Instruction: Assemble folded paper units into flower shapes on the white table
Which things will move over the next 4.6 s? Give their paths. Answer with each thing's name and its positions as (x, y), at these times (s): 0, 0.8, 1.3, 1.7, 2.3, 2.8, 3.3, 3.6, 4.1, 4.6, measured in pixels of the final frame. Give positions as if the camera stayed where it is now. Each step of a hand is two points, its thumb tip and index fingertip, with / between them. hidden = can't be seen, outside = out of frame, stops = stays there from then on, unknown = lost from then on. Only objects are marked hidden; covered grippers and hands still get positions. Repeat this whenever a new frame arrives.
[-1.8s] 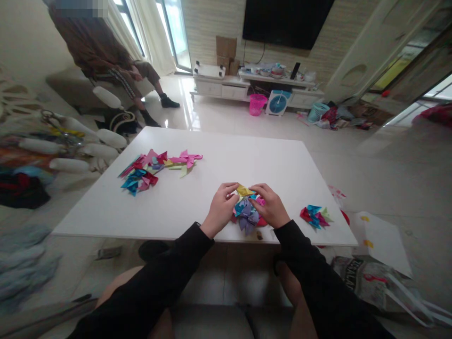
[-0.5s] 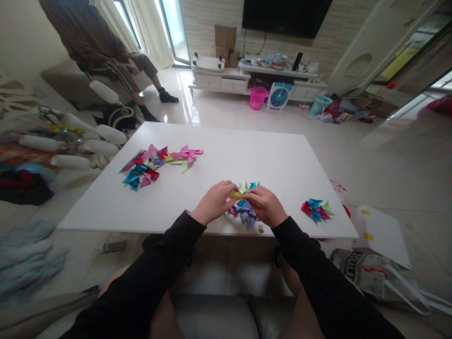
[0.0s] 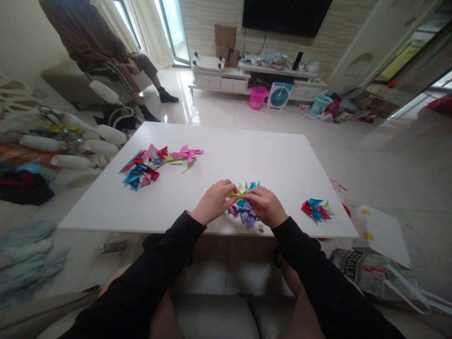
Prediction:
yellow folded paper unit: (237, 195) (238, 197) (239, 197) (240, 196) (241, 196) (242, 197) (239, 197) (251, 191) (300, 185) (298, 194)
left hand: (238, 198)/(237, 196) (237, 199)/(237, 200) (239, 200)/(236, 204) (241, 202)/(238, 205) (240, 202)/(238, 205) (234, 195)/(240, 189) (241, 203)/(244, 199) (240, 202)/(243, 189) (236, 202)/(242, 199) (234, 204)/(238, 202)
right hand: (246, 199)/(242, 202) (247, 199)/(242, 202) (247, 200)/(243, 203) (243, 201)/(242, 201) (243, 199)/(243, 201) (247, 197)/(245, 199) (242, 200)/(241, 201) (253, 192)/(252, 194) (302, 186)/(304, 188) (288, 176)/(288, 177)

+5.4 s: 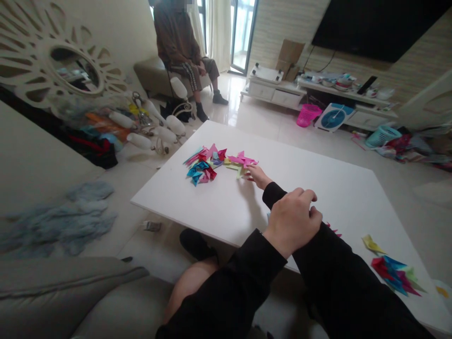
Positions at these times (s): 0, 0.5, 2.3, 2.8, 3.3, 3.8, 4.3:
pink paper pinwheel: (244, 160) (280, 155) (345, 197) stops
light green paper pinwheel: (235, 168) (235, 168) (242, 168) (320, 205) (340, 242) (331, 247) (327, 242)
left hand: (313, 208)/(317, 203) (320, 217)/(325, 216) (319, 211)/(325, 209) (300, 201)/(302, 198) (335, 239)/(324, 214) (339, 246)/(327, 242) (335, 244)/(321, 242)
right hand: (245, 168)/(243, 166) (298, 155)/(294, 157) (249, 170)/(248, 166) (333, 201)/(338, 199) (353, 236)/(363, 225) (350, 244)/(348, 240) (343, 240)/(338, 237)

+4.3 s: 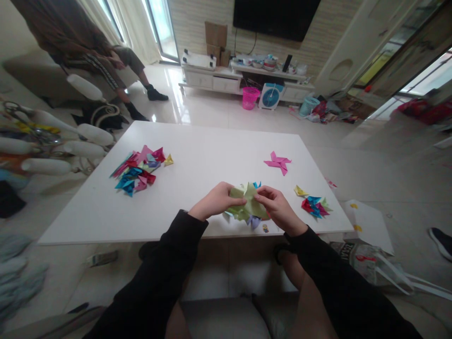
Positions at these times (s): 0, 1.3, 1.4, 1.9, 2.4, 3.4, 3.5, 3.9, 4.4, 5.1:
light green paper pinwheel: (246, 203) (245, 205) (245, 204) (245, 202) (244, 203) (242, 204) (242, 206) (242, 206) (247, 203) (274, 158)
left hand: (249, 203)/(243, 205) (248, 202)/(243, 205) (249, 202)/(244, 203) (245, 198)/(239, 190) (240, 192)/(243, 189) (237, 191)/(241, 190) (239, 191)/(242, 188) (238, 192)/(240, 192) (234, 183)/(236, 179) (229, 176)/(231, 173)
right hand: (253, 197)/(255, 196) (249, 203)/(247, 191) (250, 202)/(249, 194) (250, 203)/(250, 200) (250, 203)/(250, 200) (251, 202)/(252, 200) (251, 202)/(251, 200) (251, 203)/(251, 201) (252, 202)/(252, 200) (288, 159)/(288, 156)

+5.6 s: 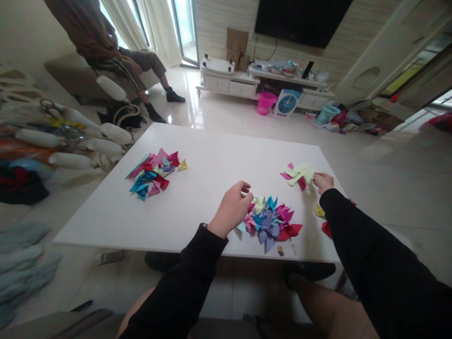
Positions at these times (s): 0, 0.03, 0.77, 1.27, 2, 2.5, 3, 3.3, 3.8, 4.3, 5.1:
red folded paper unit: (163, 183) (163, 183) (163, 183) (164, 183) (306, 197) (338, 213) (333, 214) (335, 216) (338, 219) stops
pink folded paper unit: (154, 189) (154, 189) (154, 189) (154, 189) (154, 189) (154, 189) (154, 189) (154, 189) (158, 188) (186, 187) (279, 225)
left hand: (249, 194)/(252, 190) (250, 194)/(252, 190) (246, 195)/(251, 192) (234, 191)/(239, 188) (254, 206)/(260, 204) (260, 227)/(264, 230) (257, 230)/(257, 233) (240, 216)/(240, 213) (167, 192)/(158, 188) (186, 187)/(188, 188) (272, 226)/(274, 218)

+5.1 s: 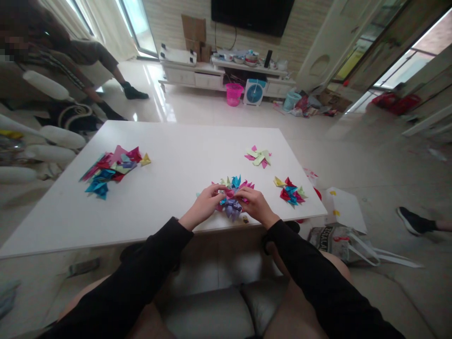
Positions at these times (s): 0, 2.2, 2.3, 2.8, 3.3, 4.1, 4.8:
pink folded paper unit: (230, 192) hidden hidden (276, 188) stops
blue folded paper unit: (101, 191) (101, 191) (99, 182) (216, 182) (223, 189) (223, 192) (222, 193)
left hand: (225, 195)/(230, 190) (120, 187)/(114, 185) (126, 182)/(120, 180) (209, 189)/(216, 183) (216, 196)/(224, 192) (219, 198)/(224, 194) (219, 199)/(225, 194)
right hand: (236, 198)/(231, 199) (251, 180)/(251, 178) (250, 180)/(250, 178) (244, 179)/(243, 177) (232, 191)/(225, 187) (230, 194)/(223, 192) (230, 194)/(223, 193)

